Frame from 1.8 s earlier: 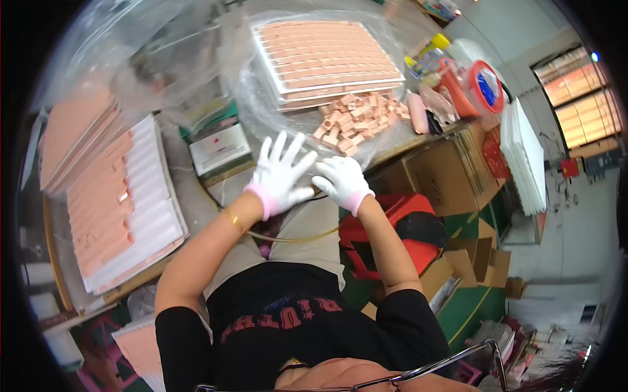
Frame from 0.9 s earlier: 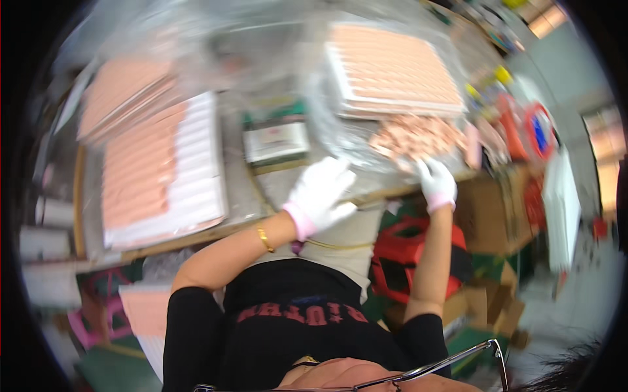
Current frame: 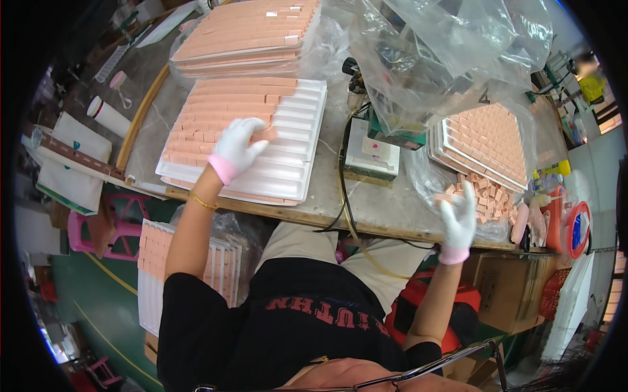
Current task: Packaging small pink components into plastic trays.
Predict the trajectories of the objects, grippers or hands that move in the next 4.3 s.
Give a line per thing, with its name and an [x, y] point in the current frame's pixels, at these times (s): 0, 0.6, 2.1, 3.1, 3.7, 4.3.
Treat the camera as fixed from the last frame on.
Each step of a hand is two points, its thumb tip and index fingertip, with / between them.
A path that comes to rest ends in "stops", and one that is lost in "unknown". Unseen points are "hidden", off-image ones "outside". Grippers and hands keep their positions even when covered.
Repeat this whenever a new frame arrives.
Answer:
pink square casing: [265, 134] [364, 180] [375, 143] stops
pink insert piece: [444, 198] [370, 182] hidden hidden hidden hidden
pink square casing: hidden hidden [264, 98] [395, 156] [374, 144] [374, 144]
pink square casing: hidden hidden hidden hidden [285, 81] [373, 166]
left hand: [259, 146]/[262, 130] [356, 168]/[365, 178] [263, 104]/[261, 95] [328, 129]/[330, 114] [285, 94]/[285, 81] [364, 161]/[375, 161]
right hand: [442, 204]/[453, 186] [366, 191]/[372, 171] [441, 184]/[448, 184] [389, 159]/[398, 151] [442, 166]/[446, 169] [399, 173]/[405, 159]

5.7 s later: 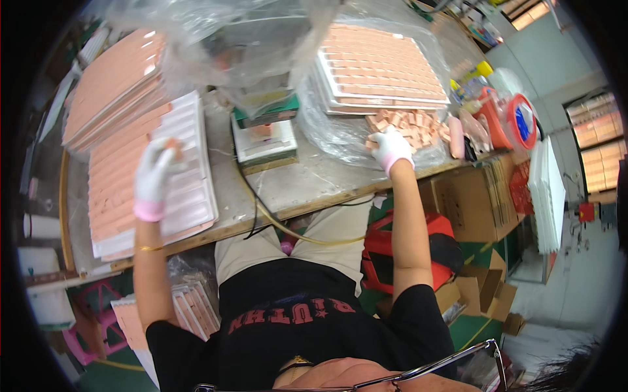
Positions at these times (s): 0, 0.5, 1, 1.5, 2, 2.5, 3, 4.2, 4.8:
pink square casing: [255, 131] [255, 131] [247, 124] [242, 120] [241, 120] [251, 147] [179, 256] hidden hidden
pink square casing: [174, 147] [269, 163] [281, 154] [270, 126] [271, 126] [292, 144] [265, 178] [238, 197] [197, 250]
pink insert piece: [373, 143] [285, 157] [288, 151] hidden hidden hidden hidden hidden hidden
left hand: [173, 149]/[178, 138] [263, 157]/[274, 152] [268, 149]/[276, 141] [244, 134]/[239, 118] [248, 133]/[241, 113] [267, 152]/[260, 136] [195, 254]/[187, 244] [139, 363]/[135, 360] [183, 258]/[193, 248]
right hand: [376, 145]/[376, 140] [294, 165]/[290, 149] [282, 164]/[283, 148] [269, 132]/[273, 118] [267, 135]/[270, 123] [285, 156]/[281, 143] [265, 194]/[260, 178] [239, 210]/[230, 193] [202, 266]/[183, 245]

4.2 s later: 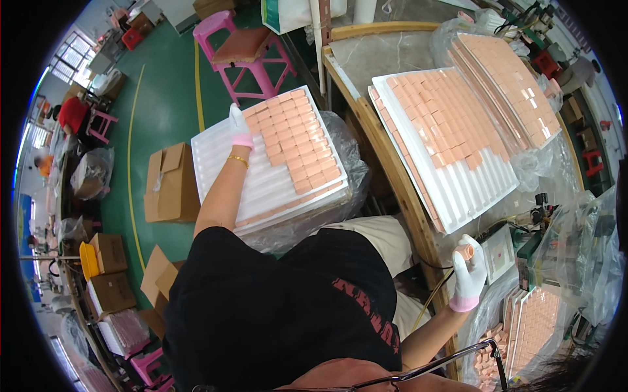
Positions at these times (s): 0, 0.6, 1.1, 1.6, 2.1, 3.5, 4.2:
pink square casing: [464, 252] [419, 219] [241, 140] hidden hidden hidden hidden
pink square casing: hidden hidden hidden hidden [504, 155] [490, 275] [497, 257]
left hand: [220, 109]/[221, 104] [409, 203]/[413, 208] [240, 136]/[235, 134] [249, 130]/[243, 116] [495, 151]/[502, 153] [479, 269]/[503, 268] [483, 139]/[488, 138]
right hand: [455, 255]/[464, 241] [406, 226]/[423, 204] [433, 226]/[442, 210] [442, 239]/[454, 227] [462, 290]/[475, 284] [474, 277]/[492, 267] [490, 257]/[498, 259]

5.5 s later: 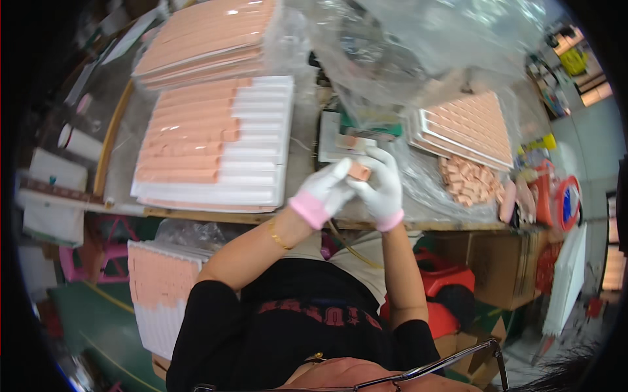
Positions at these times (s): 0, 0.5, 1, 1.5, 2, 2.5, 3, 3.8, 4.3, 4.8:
pink square casing: [358, 171] [367, 144] [359, 143] [359, 143] [359, 143] [359, 143] hidden hidden hidden hidden
pink square casing: hidden [223, 133] [297, 143] [351, 172] [373, 145] [349, 139] [349, 139] hidden hidden hidden
pink insert piece: hidden hidden hidden [369, 172] [376, 143] hidden hidden hidden hidden hidden
pink square casing: hidden hidden hidden hidden hidden [226, 112] [349, 166] [360, 140] stops
pink insert piece: hidden hidden hidden hidden hidden hidden [369, 167] [363, 138] hidden hidden
pink square casing: hidden hidden hidden hidden hidden hidden hidden [249, 80] [243, 78] [338, 145]
left hand: [339, 161]/[355, 162] [221, 141]/[228, 126] [299, 155]/[297, 134] [351, 184]/[355, 163] [277, 142]/[282, 113] [226, 121]/[226, 107] [346, 175]/[346, 161] [242, 84]/[248, 81] [236, 81]/[243, 73] [328, 143]/[340, 136]
right hand: [351, 178]/[363, 157] [355, 145]/[364, 140] [453, 176]/[460, 181] [368, 180]/[376, 158] [368, 153]/[376, 142] [434, 161]/[439, 154] [375, 175]/[376, 160] [357, 141]/[366, 140] [428, 163]/[435, 155] [416, 171]/[424, 160]

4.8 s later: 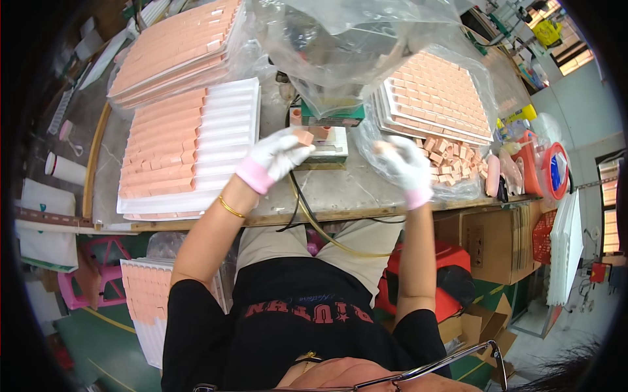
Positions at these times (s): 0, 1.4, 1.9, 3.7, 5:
pink square casing: [303, 138] [323, 132] [322, 129] [302, 162] hidden
pink insert piece: [382, 148] [325, 129] hidden hidden hidden
left hand: [292, 137]/[304, 129] [286, 128]/[284, 106] [285, 126]/[281, 103] [174, 317]/[157, 314] [129, 320]/[131, 322]
right hand: [386, 153]/[393, 141] [324, 140]/[329, 127] [322, 137]/[332, 121] [296, 178]/[288, 160] [220, 261]/[209, 240]

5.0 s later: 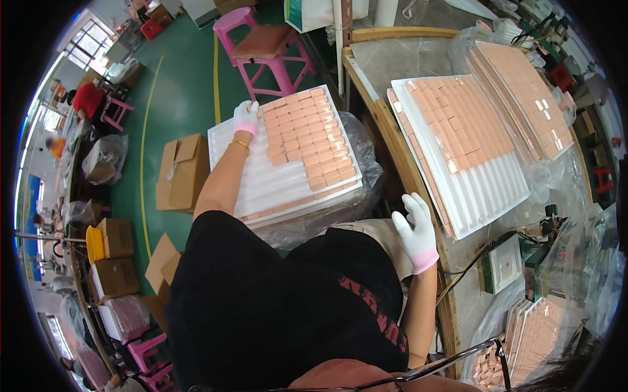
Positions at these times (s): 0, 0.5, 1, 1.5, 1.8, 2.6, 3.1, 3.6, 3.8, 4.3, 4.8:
pink square casing: hidden hidden hidden [450, 167] [457, 159] [498, 286] [498, 280] [505, 266] stops
pink insert piece: hidden hidden hidden hidden hidden [503, 294] [495, 281] hidden hidden hidden hidden
pink square casing: hidden hidden hidden hidden hidden hidden hidden [447, 156] [451, 153] [489, 241] [492, 283]
pink insert piece: hidden hidden hidden hidden hidden hidden hidden hidden hidden [496, 337] [497, 303]
left hand: [257, 102]/[254, 103] [236, 103]/[242, 98] [402, 102]/[406, 87] [440, 164]/[451, 162] [447, 153]/[463, 155] [486, 289]/[496, 283] [483, 282]/[499, 270] [441, 153]/[455, 152] [442, 145]/[458, 148] [487, 239]/[494, 235] [495, 278]/[494, 280]
right hand: [394, 216]/[406, 198] [412, 224]/[422, 208] [442, 259]/[455, 247] [477, 359]/[484, 360] [483, 349]/[487, 351] [501, 301]/[508, 296] [485, 284]/[499, 280] [497, 266]/[508, 269] [502, 308]/[509, 309] [487, 340]/[489, 338] [493, 308]/[507, 303]

